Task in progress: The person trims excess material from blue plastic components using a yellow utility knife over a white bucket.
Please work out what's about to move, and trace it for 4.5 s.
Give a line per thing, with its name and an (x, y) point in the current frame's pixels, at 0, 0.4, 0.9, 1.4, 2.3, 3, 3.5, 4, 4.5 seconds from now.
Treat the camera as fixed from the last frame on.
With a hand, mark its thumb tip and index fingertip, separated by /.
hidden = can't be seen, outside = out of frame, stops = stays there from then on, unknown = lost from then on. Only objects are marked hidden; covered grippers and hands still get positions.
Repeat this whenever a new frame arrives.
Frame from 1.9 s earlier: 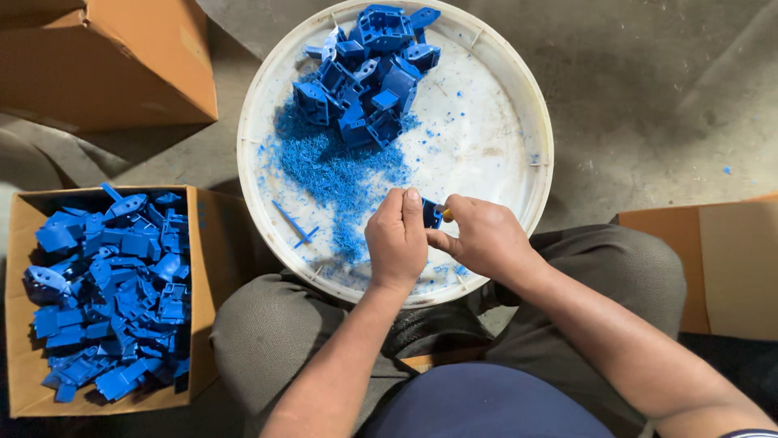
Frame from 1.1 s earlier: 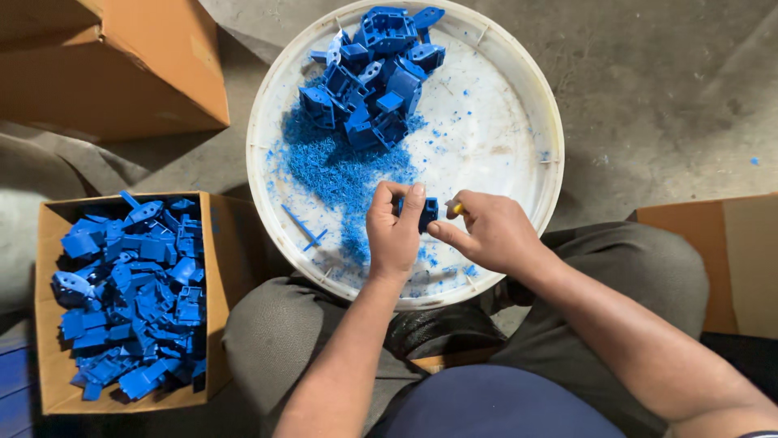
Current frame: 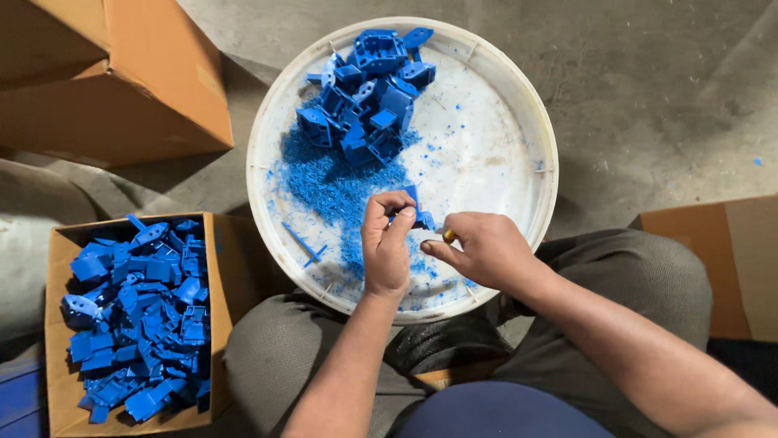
blue plastic housing: (416, 212) (403, 220) (415, 231) (421, 236) stops
yellow utility knife: (450, 234) (475, 194) (454, 219) (445, 223) (444, 229) (444, 229) (446, 239) stops
left hand: (410, 212)/(405, 205) (388, 193)/(395, 200) (405, 197)/(409, 214) (423, 205)/(422, 221) (426, 204)/(423, 220) (422, 200)/(420, 217) (424, 200)/(422, 217) (423, 199)/(420, 216) (417, 200)/(417, 217)
right hand: (424, 247)/(457, 239) (446, 223)/(460, 196) (425, 266)/(444, 217) (420, 277)/(446, 226) (418, 276)/(452, 234) (418, 270)/(448, 230) (422, 268)/(452, 240) (417, 269)/(449, 238) (420, 268)/(453, 247)

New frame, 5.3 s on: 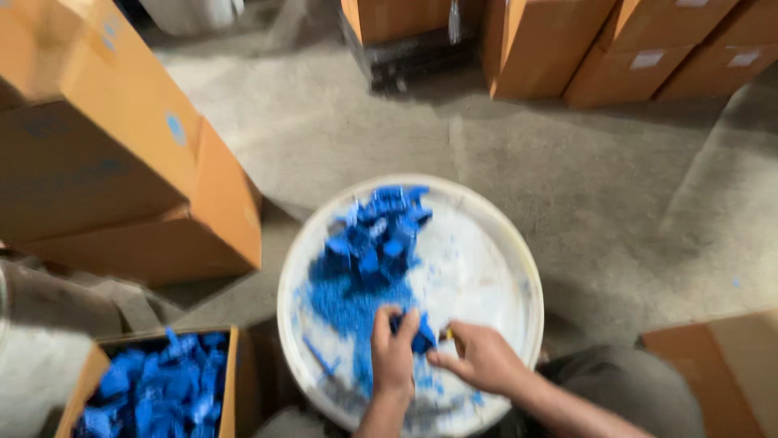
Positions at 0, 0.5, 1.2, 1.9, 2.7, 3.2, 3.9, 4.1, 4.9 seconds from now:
yellow utility knife: (449, 333) (448, 334) (452, 342) (446, 335) (446, 337) (445, 339) (448, 339) (450, 340) (449, 354)
left hand: (412, 310)/(406, 308) (412, 316)/(410, 314) (421, 320)/(416, 314) (411, 309)/(414, 317) (411, 310)/(414, 319) (414, 311)/(417, 320) (418, 308)/(418, 320) (413, 308)/(414, 319) (433, 315)/(428, 324)
right hand: (430, 359)/(451, 345) (426, 352)/(453, 344) (430, 347)/(461, 353) (423, 364)/(442, 336) (424, 365)/(444, 338) (422, 368)/(445, 340) (428, 365)/(447, 340) (429, 369)/(442, 338) (429, 381)/(458, 359)

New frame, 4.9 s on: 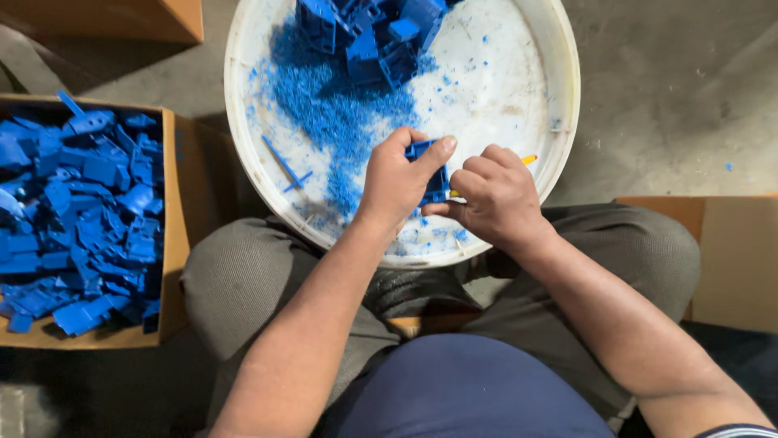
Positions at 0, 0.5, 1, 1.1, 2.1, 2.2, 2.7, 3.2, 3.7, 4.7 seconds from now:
yellow utility knife: (459, 192) (467, 183) (466, 195) (471, 183) (463, 157) (462, 157) (454, 192) (473, 165) (455, 172) (483, 182)
left hand: (452, 141)/(439, 152) (450, 138)/(440, 149) (450, 147)/(440, 160) (447, 144)/(440, 156) (439, 143)/(442, 153) (438, 141)/(442, 152) (433, 137)/(434, 152) (447, 150)/(443, 166) (441, 141)/(437, 153) (427, 134)/(427, 144)
right hand: (428, 218)/(470, 199) (429, 215)/(464, 184) (443, 203)/(445, 195) (449, 193)/(455, 191) (469, 157)/(475, 159) (469, 157)/(475, 159) (457, 195)/(463, 194) (464, 172)/(485, 159) (456, 175)/(460, 174) (460, 202)/(457, 171)

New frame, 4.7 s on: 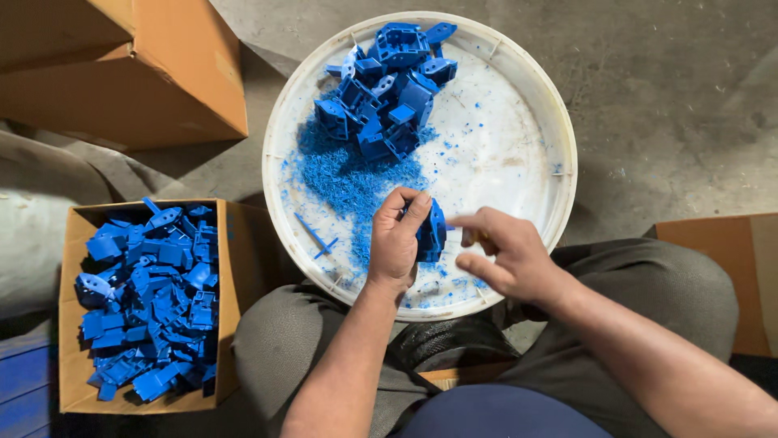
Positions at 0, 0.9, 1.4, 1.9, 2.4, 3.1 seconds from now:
yellow utility knife: (478, 235) (460, 229) (464, 244) (468, 241) (466, 230) (472, 226)
left hand: (425, 198)/(427, 206) (445, 210)/(442, 219) (427, 199)/(427, 208) (413, 193)/(415, 203) (412, 191)/(413, 208) (433, 204)/(428, 209)
right hand: (460, 255)/(453, 228) (461, 239)/(469, 228) (459, 251)/(457, 239) (450, 275)/(443, 227) (444, 256)/(447, 220) (459, 239)/(459, 226)

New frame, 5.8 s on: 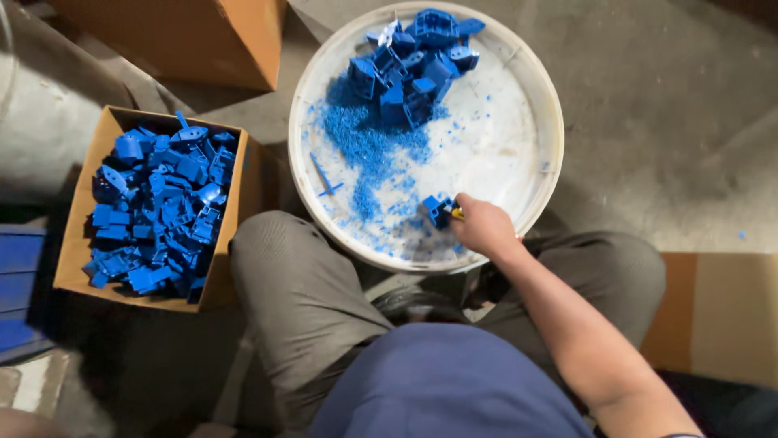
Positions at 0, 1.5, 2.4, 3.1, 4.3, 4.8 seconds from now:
blue plastic housing: (439, 211) (440, 207) (403, 144) (405, 163) stops
yellow utility knife: (457, 213) (453, 202) (460, 168) (429, 176) (427, 173) (427, 169)
right hand: (453, 219)/(461, 207) (446, 206)/(442, 186) (462, 177)/(454, 167) (436, 187)/(431, 194) (434, 188)/(428, 175) (435, 184)/(432, 169)

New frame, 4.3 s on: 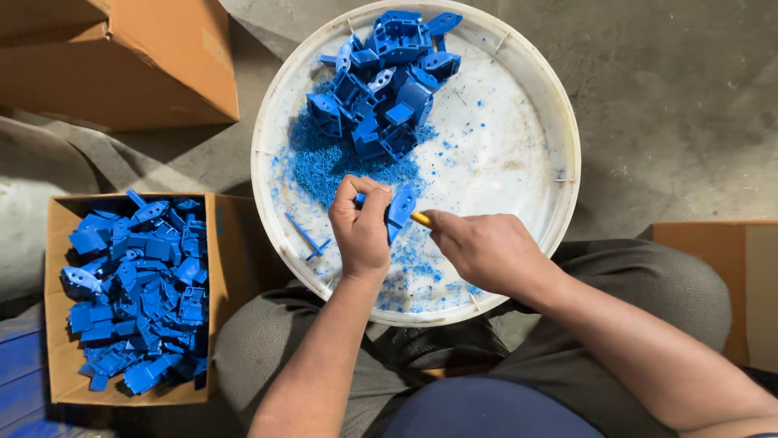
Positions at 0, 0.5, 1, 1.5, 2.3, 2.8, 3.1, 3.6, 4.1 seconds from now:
yellow utility knife: (423, 219) (422, 216) (420, 217) (422, 218) (426, 221) (428, 221) (424, 226) (420, 240) (417, 237)
left hand: (383, 188)/(379, 199) (380, 185)/(376, 199) (382, 182)/(377, 198) (383, 182)/(378, 199) (394, 183)/(384, 166) (388, 175)/(385, 192) (391, 181)/(385, 197) stops
right hand: (434, 239)/(425, 219) (435, 234)/(428, 213) (432, 238)/(425, 216) (433, 239)/(428, 220) (439, 241)/(427, 217) (440, 240)/(440, 225) (436, 244)/(439, 233) (428, 254)/(430, 251) (429, 255)/(427, 243)

